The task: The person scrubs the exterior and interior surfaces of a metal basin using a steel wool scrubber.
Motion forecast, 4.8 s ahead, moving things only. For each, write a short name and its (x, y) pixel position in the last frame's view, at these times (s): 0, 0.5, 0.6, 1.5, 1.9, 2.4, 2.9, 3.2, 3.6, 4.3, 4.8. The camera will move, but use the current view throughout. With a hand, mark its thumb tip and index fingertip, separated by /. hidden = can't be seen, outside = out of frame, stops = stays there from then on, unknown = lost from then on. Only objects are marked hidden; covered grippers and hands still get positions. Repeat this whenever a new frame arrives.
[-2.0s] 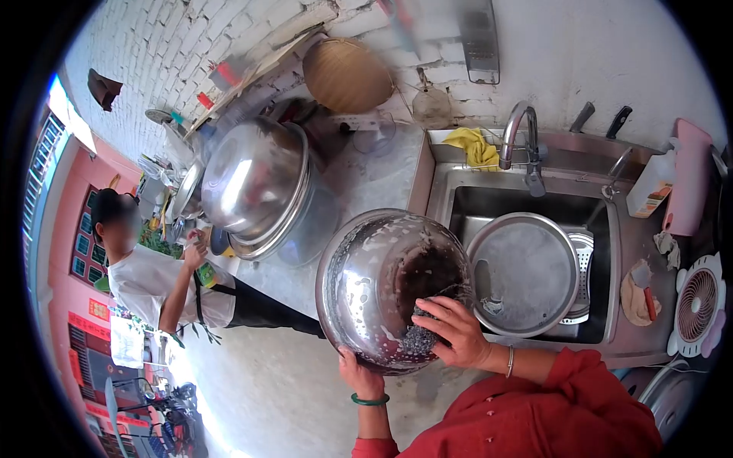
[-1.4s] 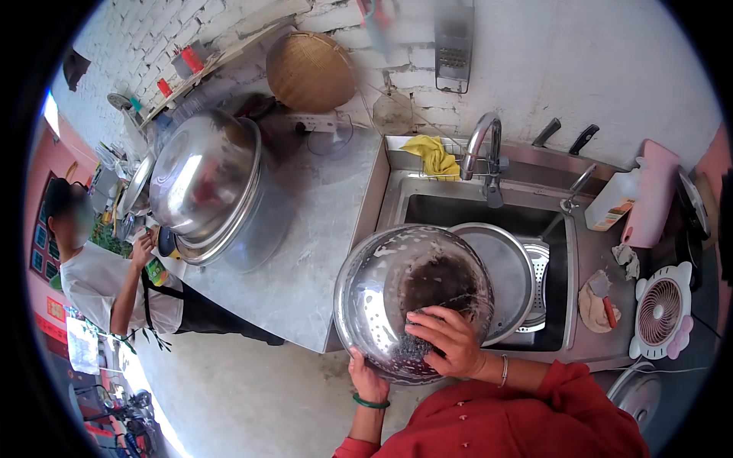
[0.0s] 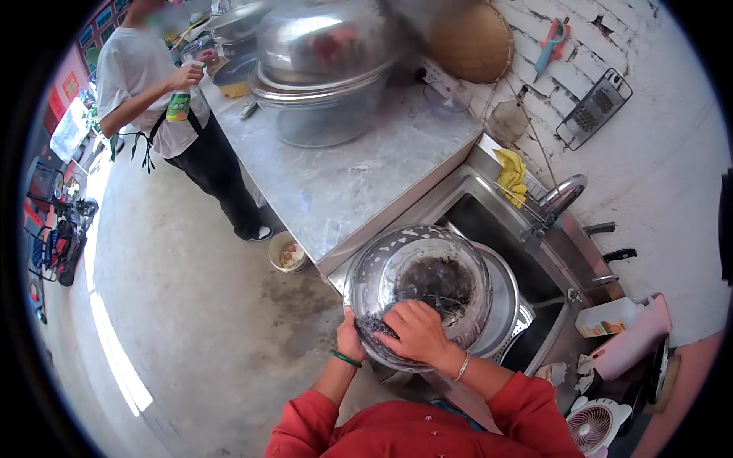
steel wool scrubber: (376, 326) (353, 293) (336, 318) (465, 248) (391, 318) (374, 299) (396, 310) (394, 303) (431, 344) (363, 321) (379, 316)
right hand: (383, 332)/(390, 321) (348, 289)/(363, 288) (341, 309)/(353, 306) (457, 240)/(470, 252) (384, 322)/(399, 323) (366, 301)/(381, 302) (394, 310)/(407, 316) (395, 305)/(408, 313) (423, 344)/(437, 347) (364, 336)/(376, 334) (376, 330)/(389, 327)

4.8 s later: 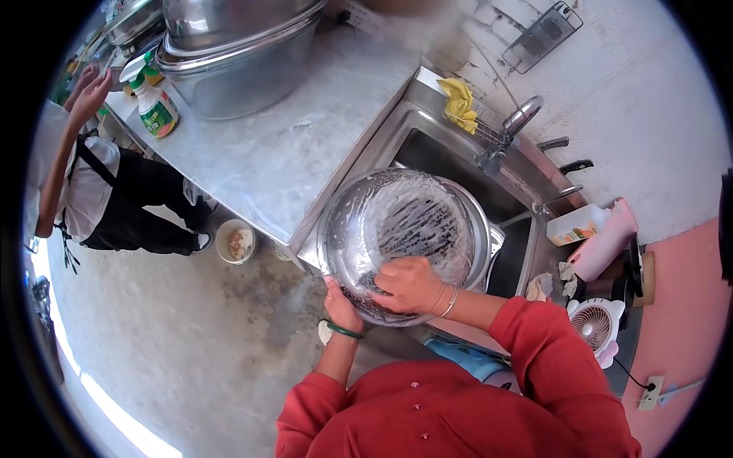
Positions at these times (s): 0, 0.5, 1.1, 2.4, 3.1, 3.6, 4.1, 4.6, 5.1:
steel wool scrubber: (376, 282) (386, 290) (395, 285) (400, 257) (450, 221) (449, 203) (459, 213) (458, 225) (465, 237)
right hand: (377, 297)/(390, 289) (386, 299)/(403, 294) (393, 292)/(413, 289) (391, 256)/(406, 265) (447, 220)/(455, 233) (448, 196)/(454, 207) (452, 210)/(460, 222) (453, 223)/(460, 233) (458, 234)/(464, 246)

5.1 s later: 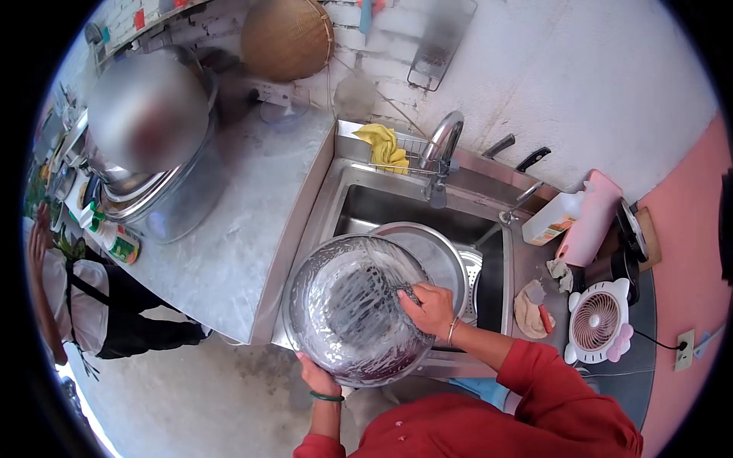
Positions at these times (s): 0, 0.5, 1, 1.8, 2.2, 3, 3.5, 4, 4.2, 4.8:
steel wool scrubber: (410, 294) (413, 303) (409, 275) (381, 248) (417, 305) (349, 235) (378, 254) (297, 289) (292, 335) (360, 242)
left hand: (297, 354)/(313, 342) (297, 352)/(312, 342) (296, 353)/(313, 345) (297, 351)/(313, 346) (298, 351)/(312, 345) (299, 350)/(316, 347) (301, 351)/(312, 348) (300, 351)/(318, 348) (298, 351)/(313, 345) (298, 351)/(322, 363)
right hand: (400, 296)/(414, 302) (402, 305)/(416, 309) (405, 278)/(415, 283) (378, 251)/(389, 255) (412, 304)/(422, 305) (346, 237)/(359, 244) (375, 256)/(384, 262) (293, 295)/(309, 298) (290, 347)/(302, 342) (352, 246)/(372, 244)

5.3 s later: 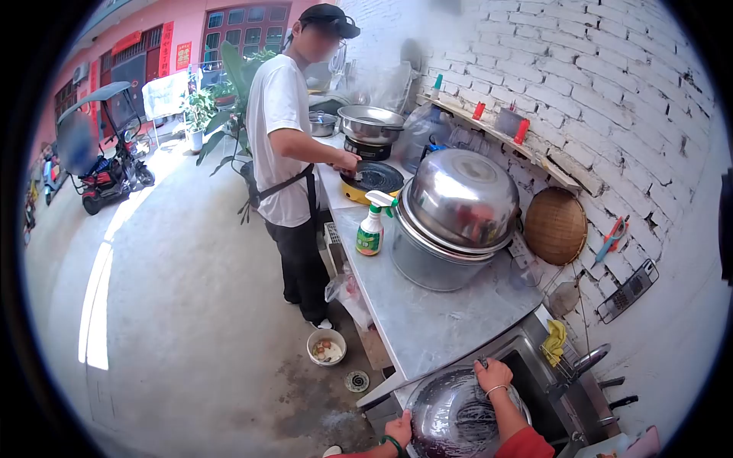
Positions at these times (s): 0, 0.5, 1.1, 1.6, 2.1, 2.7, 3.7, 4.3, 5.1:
steel wool scrubber: (482, 365) (438, 380) (439, 377) (445, 373) (486, 359) (412, 409) (530, 406) (525, 411) (523, 415)
left hand: (408, 411)/(408, 428) (408, 413)/(411, 421) (409, 414)/(413, 421) (408, 413)/(413, 420) (411, 415)/(414, 419) (411, 414)/(417, 419) (408, 412)/(407, 425) (400, 410)/(399, 418) (403, 407)/(391, 419)
right hand: (476, 363)/(486, 367) (429, 380)/(442, 384) (432, 378)/(445, 382) (438, 375)/(448, 375) (480, 355)/(489, 361) (406, 409)/(421, 410) (529, 401)/(529, 407) (526, 404)/(526, 412) (525, 408)/(522, 415)

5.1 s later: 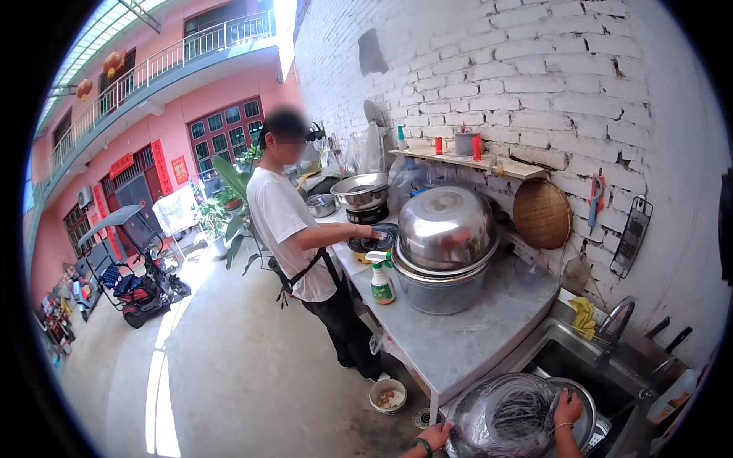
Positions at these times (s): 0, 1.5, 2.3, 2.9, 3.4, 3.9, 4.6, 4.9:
steel wool scrubber: (567, 395) (571, 399) (565, 401) (554, 404) (540, 431) (549, 379) (546, 427) (546, 382)
left hand: (450, 420)/(445, 434) (495, 409)/(498, 389) (508, 406)/(508, 385) stops
right hand: (565, 389)/(567, 396) (575, 392)/(568, 399) (565, 395)/(565, 402) (549, 406)/(559, 410) (532, 424)/(541, 429) (543, 378)/(551, 380) (540, 426)/(549, 429) (540, 383)/(547, 385)

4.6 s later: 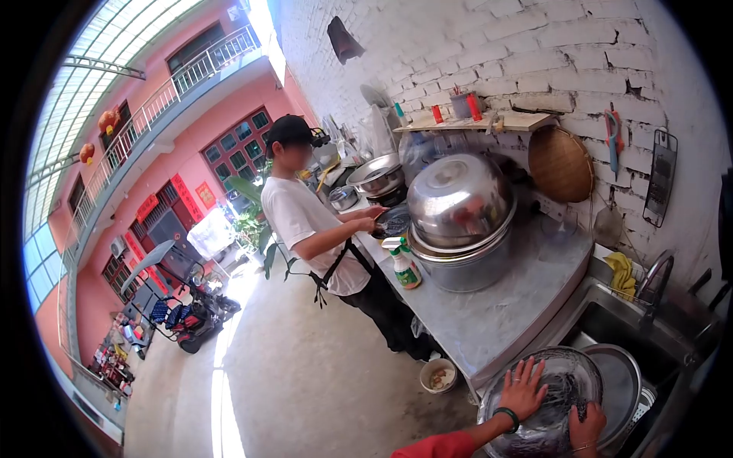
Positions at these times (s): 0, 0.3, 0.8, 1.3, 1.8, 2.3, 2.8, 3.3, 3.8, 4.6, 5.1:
steel wool scrubber: (582, 409) (583, 357) (571, 345) (598, 375) (578, 410) (587, 354) (513, 356) (579, 343) (605, 376) (588, 353) (590, 354)
right hand: (575, 408)/(585, 411) (576, 358)/(585, 359) (565, 347)/(574, 348) (591, 374)/(598, 379) (572, 409)/(581, 412) (581, 356)/(590, 357) (507, 362)/(518, 356) (572, 345)/(581, 347) (600, 373)/(604, 380) (585, 357)/(592, 356) (586, 365)/(586, 343)

